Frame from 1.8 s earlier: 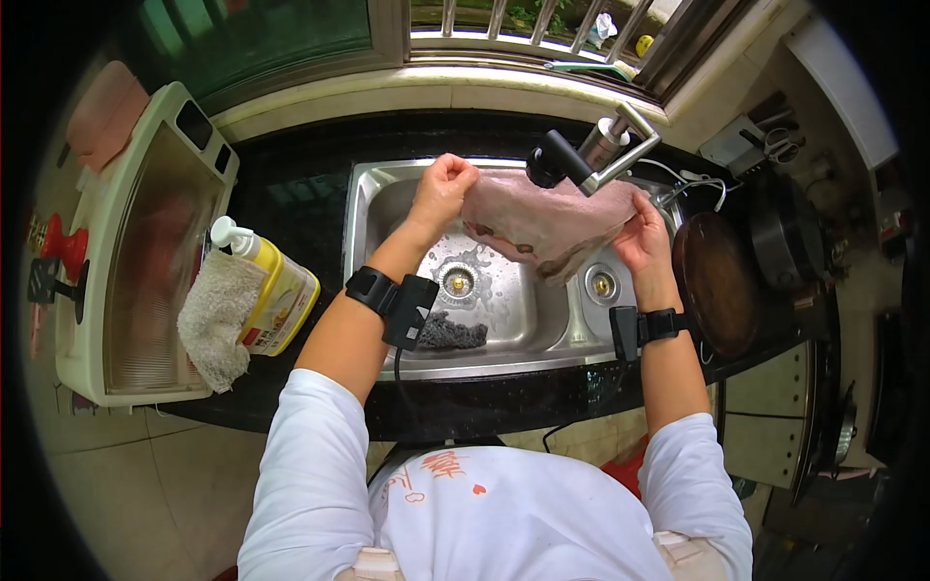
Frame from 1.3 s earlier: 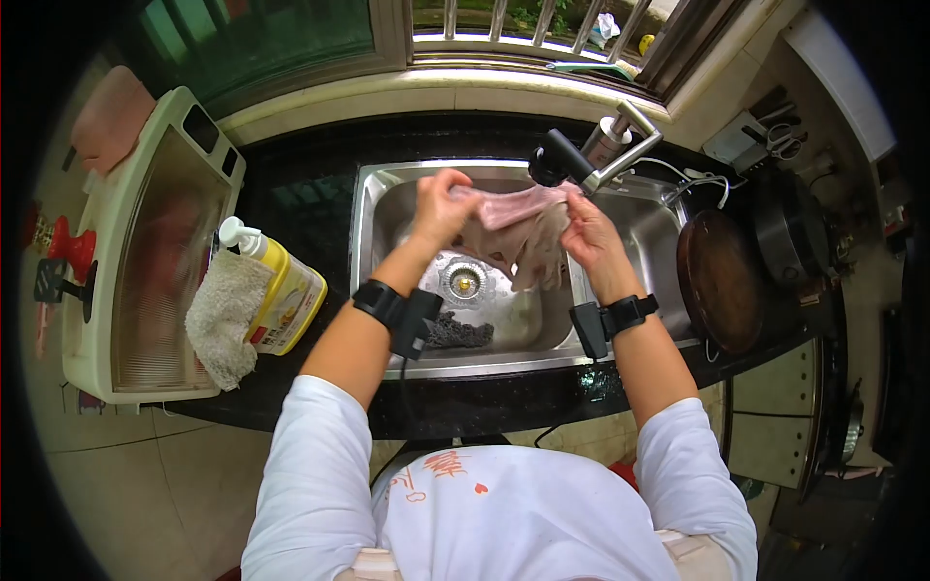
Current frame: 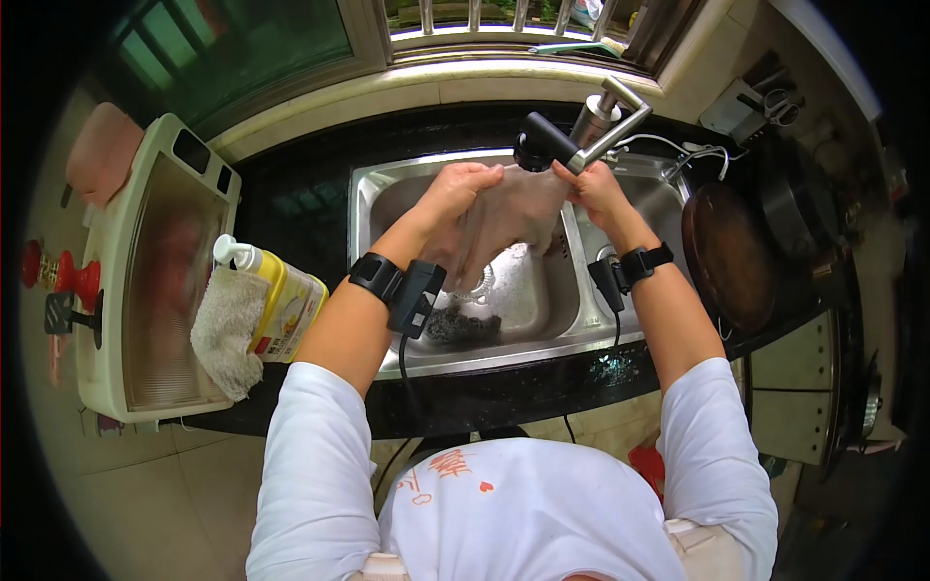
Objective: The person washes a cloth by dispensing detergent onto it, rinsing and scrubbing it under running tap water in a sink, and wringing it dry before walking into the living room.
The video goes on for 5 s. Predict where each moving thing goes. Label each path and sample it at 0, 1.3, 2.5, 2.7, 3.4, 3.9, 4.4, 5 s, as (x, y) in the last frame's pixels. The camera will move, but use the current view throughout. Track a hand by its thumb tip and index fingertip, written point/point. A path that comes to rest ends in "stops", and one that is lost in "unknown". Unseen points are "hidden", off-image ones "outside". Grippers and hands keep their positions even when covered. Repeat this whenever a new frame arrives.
pink cloth: (506, 221) (499, 198) (575, 203) (589, 203) (493, 248) (528, 224) (560, 238) (514, 259)
left hand: (502, 168)/(503, 180) (471, 129)/(478, 136) (487, 156)/(486, 156) (496, 164)/(493, 166) (532, 254)/(531, 252) (493, 216)/(525, 221) (524, 231)/(529, 231) (478, 216)/(507, 235)
right hand: (554, 161)/(556, 162) (558, 178)/(555, 183) (656, 139)/(645, 146) (670, 139)/(659, 147) (532, 227)/(527, 225) (560, 219)/(549, 205) (608, 231)/(593, 221) (504, 261)/(519, 230)

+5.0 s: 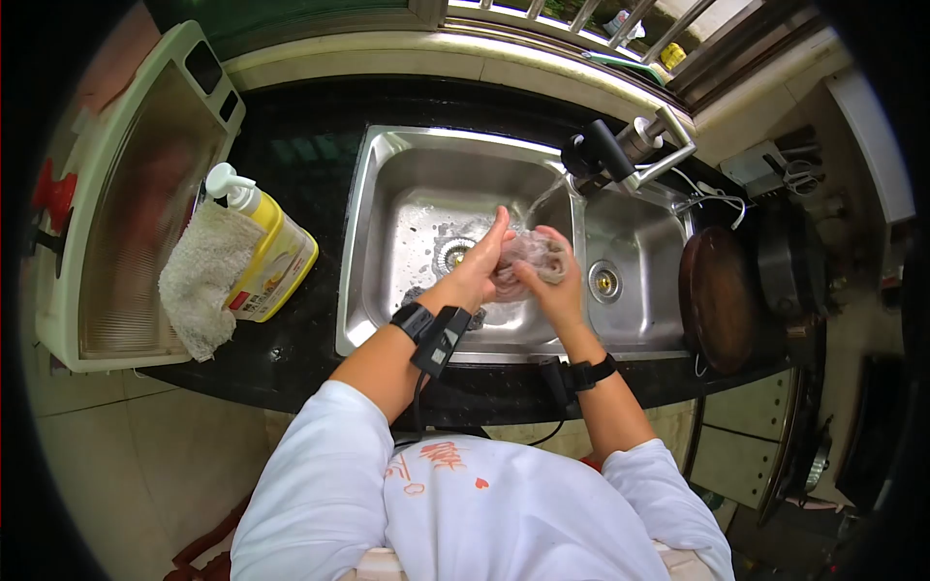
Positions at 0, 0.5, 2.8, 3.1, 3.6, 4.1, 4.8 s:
pink cloth: (529, 259) (527, 261) (436, 262) (430, 275) (464, 267) (545, 232) (537, 207)
left hand: (503, 206)/(522, 231) (522, 232)/(515, 243) (437, 233)/(425, 246) (433, 245)/(427, 260) (463, 252)/(446, 259) (530, 216)/(520, 213) (447, 155)/(452, 151)
right hand: (522, 259)/(542, 231) (533, 233)/(531, 232) (622, 312)/(634, 292) (573, 436)/(575, 433) (560, 447)/(562, 446) (571, 240)/(570, 230) (636, 224)/(631, 215)

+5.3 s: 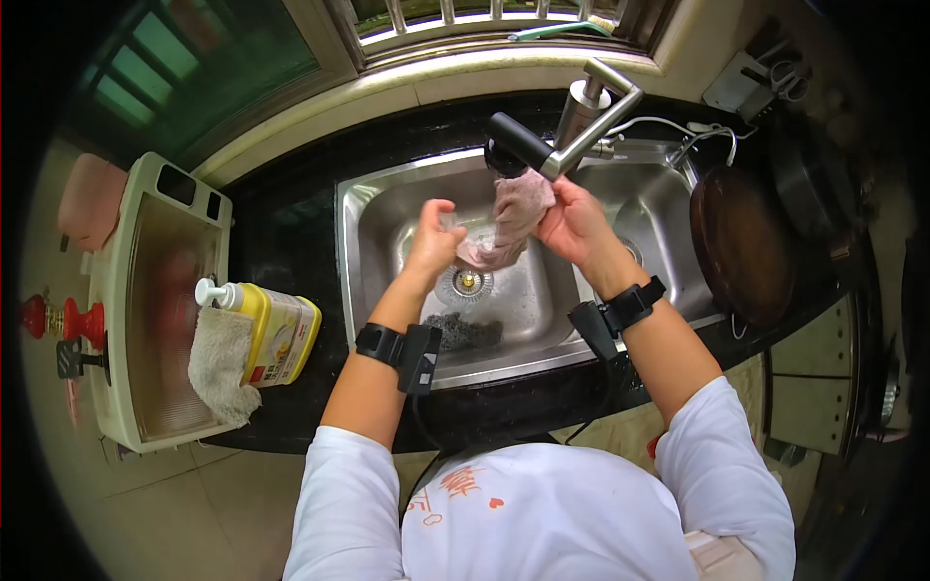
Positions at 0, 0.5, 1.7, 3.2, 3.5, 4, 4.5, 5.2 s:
pink cloth: (513, 221) (484, 239) (514, 225) (503, 224) (487, 229) (460, 215) (490, 200) (481, 232)
left hand: (469, 222)/(457, 201) (424, 198)/(421, 200) (463, 223)/(473, 220) (448, 194)/(480, 175) (425, 211)/(447, 201) (393, 218)/(402, 215) (417, 161)/(432, 156) (450, 192)/(467, 191)
right hand: (552, 175)/(530, 163) (539, 195)/(532, 179) (547, 160)/(517, 156) (561, 222)/(522, 232) (528, 195)/(502, 195) (523, 162)/(516, 162) (557, 175)/(553, 171) (616, 146)/(608, 157)

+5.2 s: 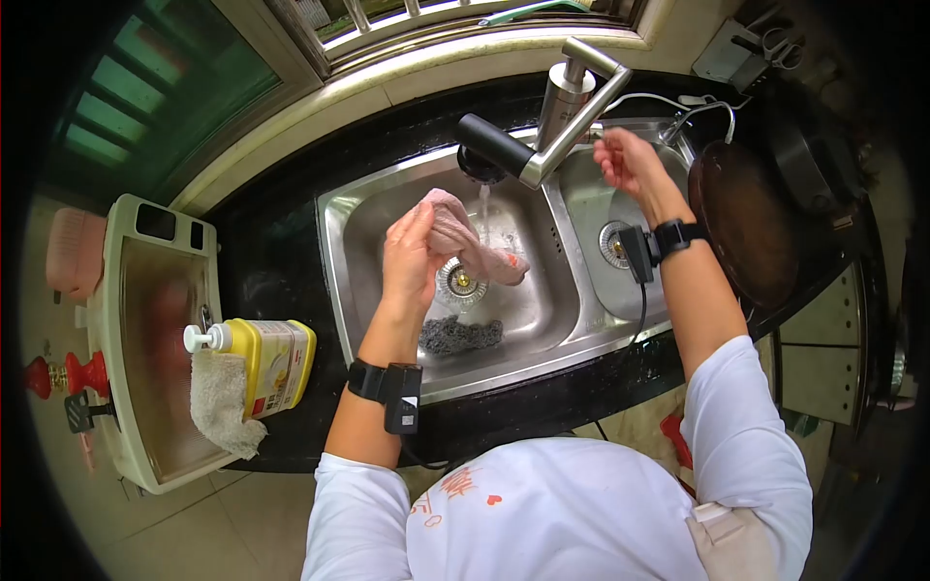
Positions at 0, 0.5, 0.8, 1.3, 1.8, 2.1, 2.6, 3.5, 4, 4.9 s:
pink cloth: (465, 241) (474, 243) (479, 240) (473, 218) (503, 219) (451, 223) (472, 219) (508, 213) (452, 242) (493, 269)
left hand: (428, 202)/(446, 198) (440, 204)/(461, 198) (439, 204)/(464, 197) (403, 209)/(434, 202) (420, 211)/(441, 206) (365, 211)/(389, 201) (459, 195)/(474, 193) (428, 184)/(453, 180) (442, 221)/(464, 224) (471, 226)/(520, 253)
right hand: (605, 130)/(598, 143) (587, 158)/(581, 163) (573, 169)/(572, 179) (532, 165)/(504, 171) (564, 153)/(554, 151) (516, 169)/(507, 167) (519, 186)/(500, 200) (590, 179)/(569, 171) (460, 260)/(466, 245) (480, 307)/(487, 235)

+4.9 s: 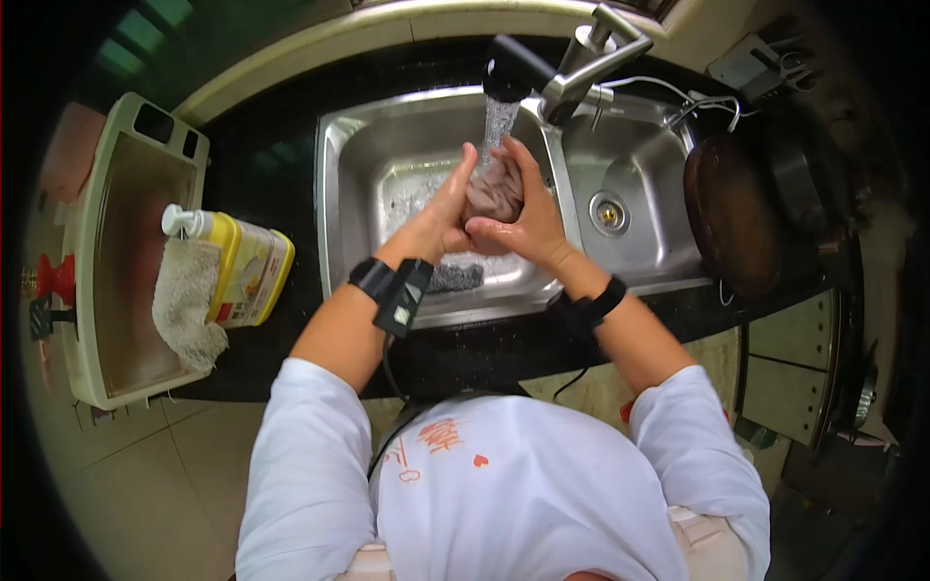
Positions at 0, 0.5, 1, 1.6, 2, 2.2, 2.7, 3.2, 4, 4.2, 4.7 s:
pink cloth: (494, 190) (497, 191) (498, 213) (490, 158) (516, 146) (498, 151) (465, 138) (507, 145) (478, 175) (494, 179) (480, 174)
left hand: (479, 147)/(520, 185) (502, 165)/(519, 174) (486, 172)/(507, 185) (438, 155)/(443, 163) (486, 144)/(487, 125) (472, 140)/(473, 138) (426, 92)/(420, 86) (437, 98)/(432, 89) (521, 188)/(521, 175) (471, 178)/(464, 162) (462, 137)/(470, 145)
right hand: (477, 221)/(496, 153) (476, 202)/(493, 165) (491, 165)/(495, 165) (523, 119)/(510, 124) (528, 118)/(517, 105) (527, 123)/(522, 103) (529, 104)/(526, 103) (580, 92)/(565, 95) (517, 141)/(493, 150) (515, 154)/(500, 153) (509, 142)/(511, 140)

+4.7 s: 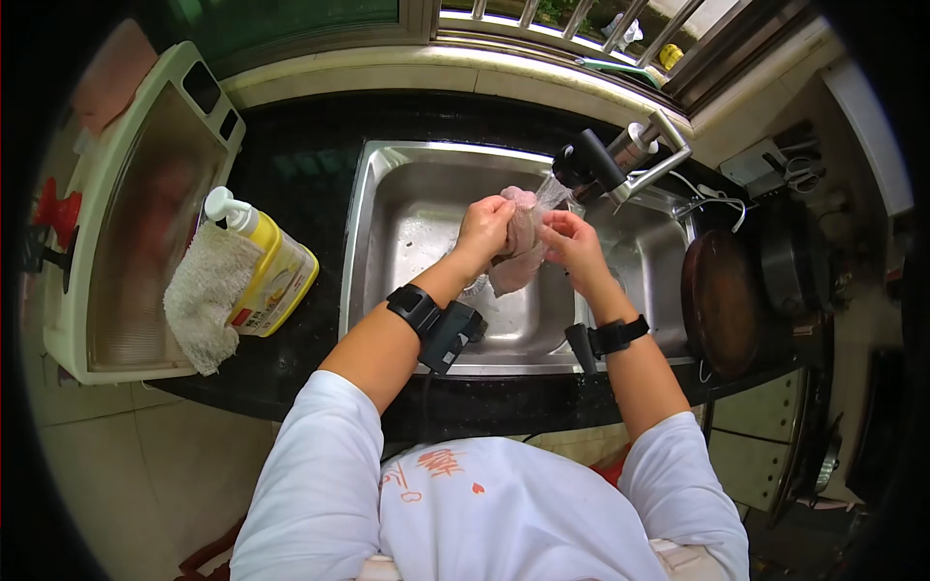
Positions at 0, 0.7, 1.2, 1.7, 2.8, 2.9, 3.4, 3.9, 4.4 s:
pink cloth: (519, 240) (535, 219) (522, 257) (520, 212) (535, 226) (535, 226) (530, 226) (543, 217) (574, 213)
left hand: (510, 202)/(515, 211) (479, 191)/(481, 210) (526, 208)/(518, 210) (492, 201)/(489, 208) (522, 191)/(544, 208) (524, 196)/(547, 210) (547, 241)/(542, 238) (528, 200)/(552, 223) (573, 177)/(578, 180)
right hand: (552, 217)/(552, 214) (596, 194)/(591, 196) (541, 216)/(531, 206) (527, 206)/(527, 187) (552, 193)/(532, 193) (558, 191)/(525, 192) (525, 190)/(525, 191) (539, 196)/(550, 183) (561, 217)/(589, 180)

